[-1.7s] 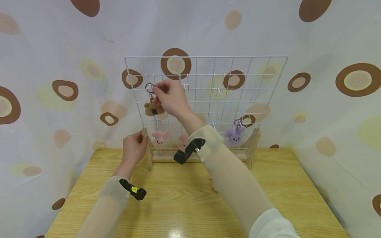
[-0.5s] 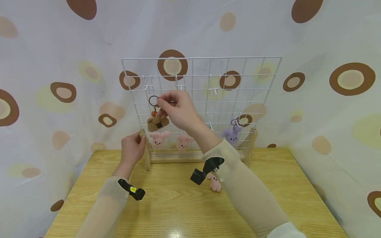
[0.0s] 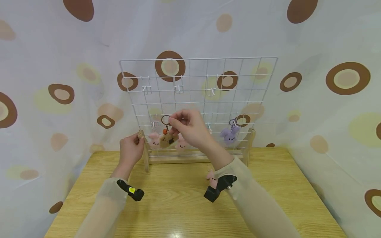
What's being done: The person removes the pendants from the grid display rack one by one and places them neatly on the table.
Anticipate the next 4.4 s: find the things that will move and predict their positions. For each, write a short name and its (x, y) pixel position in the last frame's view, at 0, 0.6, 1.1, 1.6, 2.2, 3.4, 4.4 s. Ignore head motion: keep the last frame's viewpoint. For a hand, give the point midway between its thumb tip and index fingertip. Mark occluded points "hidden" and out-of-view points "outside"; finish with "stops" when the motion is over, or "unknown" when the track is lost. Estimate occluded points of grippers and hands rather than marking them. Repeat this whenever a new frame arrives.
brown plush capybara keychain: (168, 139) (185, 153) (192, 165) (198, 176) (201, 188) (195, 187) (195, 184)
right hand: (174, 121) (191, 135) (198, 150) (203, 161) (206, 173) (202, 171) (199, 165)

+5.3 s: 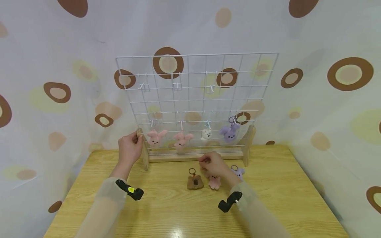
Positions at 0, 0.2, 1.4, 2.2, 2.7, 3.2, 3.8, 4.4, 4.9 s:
purple plush bunny keychain: (230, 133) (230, 133) (230, 134) (229, 135) (230, 136) (232, 138) (230, 146) (217, 157) (207, 163)
right hand: (203, 160) (208, 158) (238, 126) (237, 122) (239, 124) (240, 125) (237, 134) (225, 144) (215, 149)

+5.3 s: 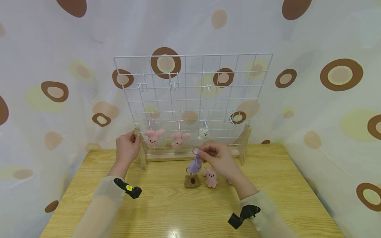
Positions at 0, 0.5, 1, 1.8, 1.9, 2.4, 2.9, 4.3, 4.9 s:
purple plush bunny keychain: (194, 166) (188, 172) (179, 180) (170, 182) stops
right hand: (202, 152) (195, 159) (185, 167) (176, 169) (177, 168) (179, 165) (179, 163) (199, 146) (209, 135)

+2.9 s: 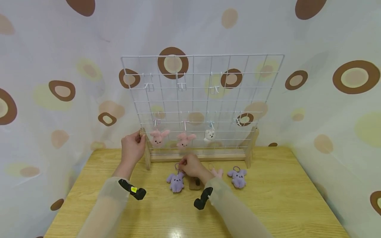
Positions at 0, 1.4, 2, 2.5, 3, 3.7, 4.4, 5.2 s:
white plush animal keychain: (210, 135) (210, 135) (210, 135) (209, 135) (208, 136) (209, 139) (212, 145) (224, 164)
right hand: (184, 165) (205, 148) (215, 137) (216, 129) (212, 127) (214, 130) (217, 137) (229, 150)

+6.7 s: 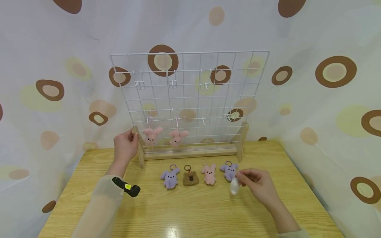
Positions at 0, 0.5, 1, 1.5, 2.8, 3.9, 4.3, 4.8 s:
white plush animal keychain: (235, 186) (239, 195) (243, 205) (236, 201) (233, 196) (230, 198) stops
right hand: (239, 173) (243, 182) (246, 190) (238, 184) (230, 177) (215, 157) (205, 148) (191, 140)

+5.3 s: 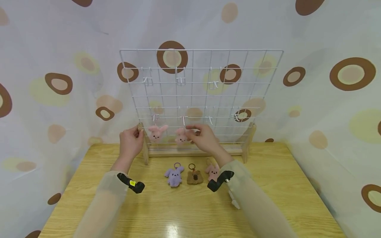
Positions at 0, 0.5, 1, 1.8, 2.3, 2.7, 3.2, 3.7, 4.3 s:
pink plush bunny keychain: (182, 136) (181, 136) (180, 135) (182, 144) (183, 148) (192, 153) (204, 165) (213, 178) (222, 193)
right hand: (190, 130) (187, 126) (185, 123) (186, 128) (187, 132) (193, 139) (206, 151) (216, 164) (224, 180)

